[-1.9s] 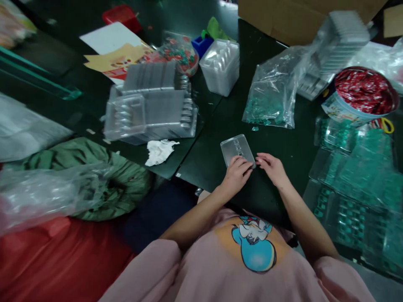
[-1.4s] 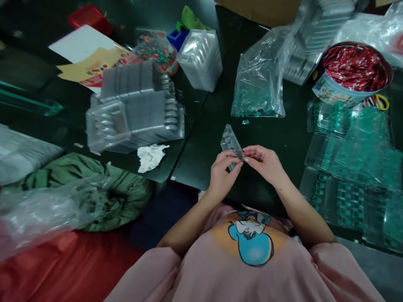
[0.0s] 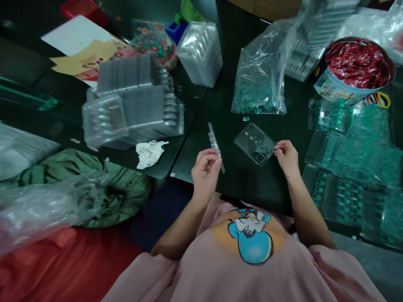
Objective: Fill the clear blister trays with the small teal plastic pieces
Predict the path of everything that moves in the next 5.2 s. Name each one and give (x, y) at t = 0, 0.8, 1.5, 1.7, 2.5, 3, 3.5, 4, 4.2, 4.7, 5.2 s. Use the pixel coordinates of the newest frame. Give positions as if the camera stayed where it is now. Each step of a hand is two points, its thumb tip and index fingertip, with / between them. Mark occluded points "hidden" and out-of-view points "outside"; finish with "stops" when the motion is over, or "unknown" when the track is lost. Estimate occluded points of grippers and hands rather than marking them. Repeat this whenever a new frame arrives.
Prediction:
clear blister tray: (215, 146) (209, 148) (225, 149) (225, 149) (229, 148) (228, 148) (229, 149) (206, 152) (196, 153) (192, 158) (193, 159)
clear blister tray: (255, 143) (251, 140) (270, 141) stops
clear blister tray: hidden hidden hidden hidden hidden hidden hidden (232, 149) (226, 149) (215, 150) (215, 150)
left hand: (221, 159)/(220, 161) (214, 162)/(215, 163) (235, 169)/(235, 169) (236, 169)/(237, 170) (239, 167)/(241, 170) (239, 168)/(241, 170) (234, 166)/(236, 169) unknown
right hand: (278, 149)/(277, 144) (273, 143)/(270, 143) (236, 165)/(232, 160) (238, 166)/(232, 161) (242, 164)/(235, 158) (243, 166)/(235, 160) (250, 161)/(241, 152) (255, 152)/(254, 149) (246, 152)/(245, 149) (211, 172)/(203, 168) (212, 173)/(203, 169)

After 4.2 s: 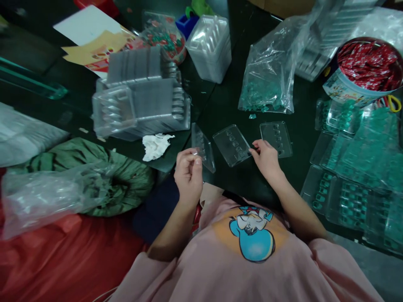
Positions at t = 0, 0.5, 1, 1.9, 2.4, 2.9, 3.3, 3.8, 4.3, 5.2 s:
clear blister tray: (203, 147) (190, 154) (191, 154) (175, 162) (192, 103) (210, 77) stops
clear blister tray: (276, 139) (276, 139) (276, 139) (276, 139) (276, 139) (276, 139) (276, 139) (278, 137) (285, 144) (289, 144)
clear blister tray: (232, 145) (224, 145) (224, 145) (224, 145) (224, 145) (233, 142) (221, 150) (226, 151) (230, 154) (230, 154)
clear blister tray: hidden hidden hidden (211, 154) (241, 135) (256, 145) (257, 140) (263, 142) stops
left hand: (199, 160)/(201, 162) (215, 168)/(217, 170) (216, 170)/(219, 172) (195, 166)/(198, 170) (207, 132)/(211, 134) (225, 132)/(228, 127) (211, 136)/(219, 138) (220, 137)/(225, 140) (218, 123)/(222, 120) (254, 70)/(239, 74)
right hand: (251, 150)/(250, 146) (216, 167)/(209, 162) (218, 168)/(209, 164) (237, 151)/(232, 148) (263, 144)/(265, 137) (269, 161)/(271, 154) (261, 162)/(259, 154) (267, 161)/(265, 152) (276, 155)/(273, 152) (275, 73)/(277, 76)

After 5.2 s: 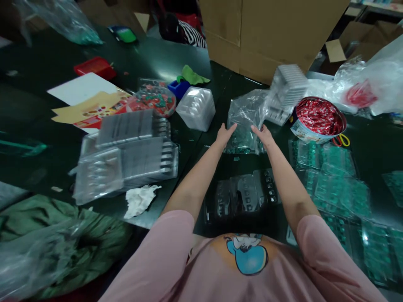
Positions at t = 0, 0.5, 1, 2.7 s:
clear plastic bag for teal pieces: (246, 122) (252, 117) (263, 102) hidden
crumpled clear plastic bag: (35, 260) (35, 260) (35, 260) outside
pile of small teal plastic pieces: (242, 141) (246, 150) (247, 159) (247, 159)
left hand: (236, 123)/(224, 123) (238, 138)/(235, 127) (237, 147)/(230, 116) (30, 273)/outside
right hand: (253, 126)/(256, 125) (262, 145)/(258, 142) (273, 143)/(269, 139) unknown

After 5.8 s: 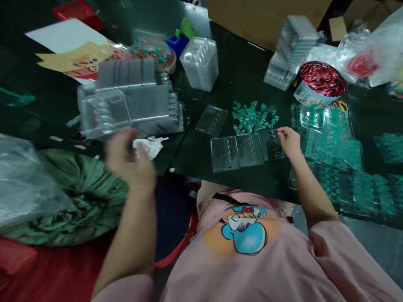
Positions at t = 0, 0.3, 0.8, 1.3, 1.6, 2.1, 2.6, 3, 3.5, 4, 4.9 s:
small teal plastic piece: hidden hidden (266, 127) (238, 145) (236, 147) (238, 147) (238, 150) stops
left hand: (145, 139)/(140, 129) (244, 167)/(248, 158) (249, 164)/(250, 156) (238, 147)/(235, 144) (235, 144)/(233, 148) (238, 145)/(234, 149) (239, 148)/(233, 151) stops
right hand: (280, 133)/(276, 131) (270, 126)/(268, 123) (265, 127)/(264, 125) (238, 149)/(237, 145) (239, 149)/(236, 147) (240, 149)/(235, 147) (245, 149)/(242, 148) (241, 153)/(237, 149) (242, 152)/(238, 154) (243, 152)/(239, 150) (245, 147)/(241, 144)

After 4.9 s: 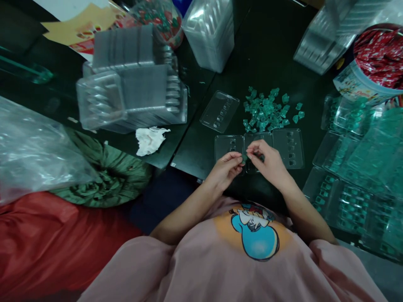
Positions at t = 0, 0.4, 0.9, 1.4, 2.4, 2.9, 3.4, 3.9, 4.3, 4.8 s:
small teal plastic piece: (243, 159) (243, 159) (241, 159) (233, 140) (235, 143) (233, 142) (235, 141) (234, 140) stops
small teal plastic piece: hidden hidden hidden hidden hidden hidden hidden (254, 127) (242, 138) (235, 159)
left hand: (243, 158)/(239, 156) (244, 161)/(241, 157) (241, 160)/(238, 156) (232, 142)/(235, 139) (233, 143)/(236, 142) (231, 143)/(231, 144) (230, 143)/(232, 140) (241, 155)/(243, 143) (240, 142)/(240, 137) (234, 160)/(234, 160)
right hand: (251, 156)/(247, 152) (248, 162)/(245, 155) (247, 159)/(241, 157) (249, 155)/(247, 154) (243, 147)/(239, 146) (237, 145)/(234, 142) (244, 143)/(239, 138) (255, 130)/(251, 128) (242, 141)/(244, 138) (235, 160)/(236, 159)

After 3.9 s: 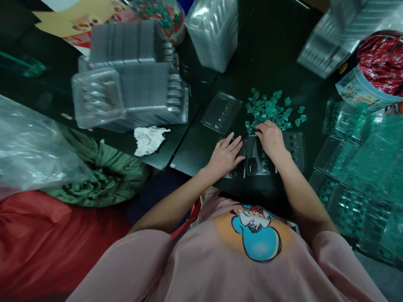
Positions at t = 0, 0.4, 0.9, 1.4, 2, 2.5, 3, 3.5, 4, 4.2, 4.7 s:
small teal plastic piece: (256, 129) (244, 140) (237, 162) (236, 157) (237, 146) stops
small teal plastic piece: hidden hidden hidden hidden hidden hidden hidden (246, 126) (244, 124) (249, 126) (247, 141)
left hand: (243, 158)/(245, 145) (242, 144)/(242, 139) (236, 163)/(236, 162) (233, 157)/(233, 154) (233, 148)/(239, 144) (234, 148)/(238, 143) (236, 148)/(238, 146) (240, 133)/(242, 129) (240, 127)/(242, 124) (246, 131)/(245, 126) (245, 142)/(243, 139)
right hand: (257, 132)/(254, 130) (245, 144)/(247, 141) (237, 163)/(238, 162) (238, 154)/(241, 157) (241, 147)/(236, 144) (240, 146)/(237, 145) (249, 139)/(245, 139) (255, 127)/(250, 123) (253, 127)/(248, 125) (253, 128)/(250, 124) (248, 140)/(245, 139)

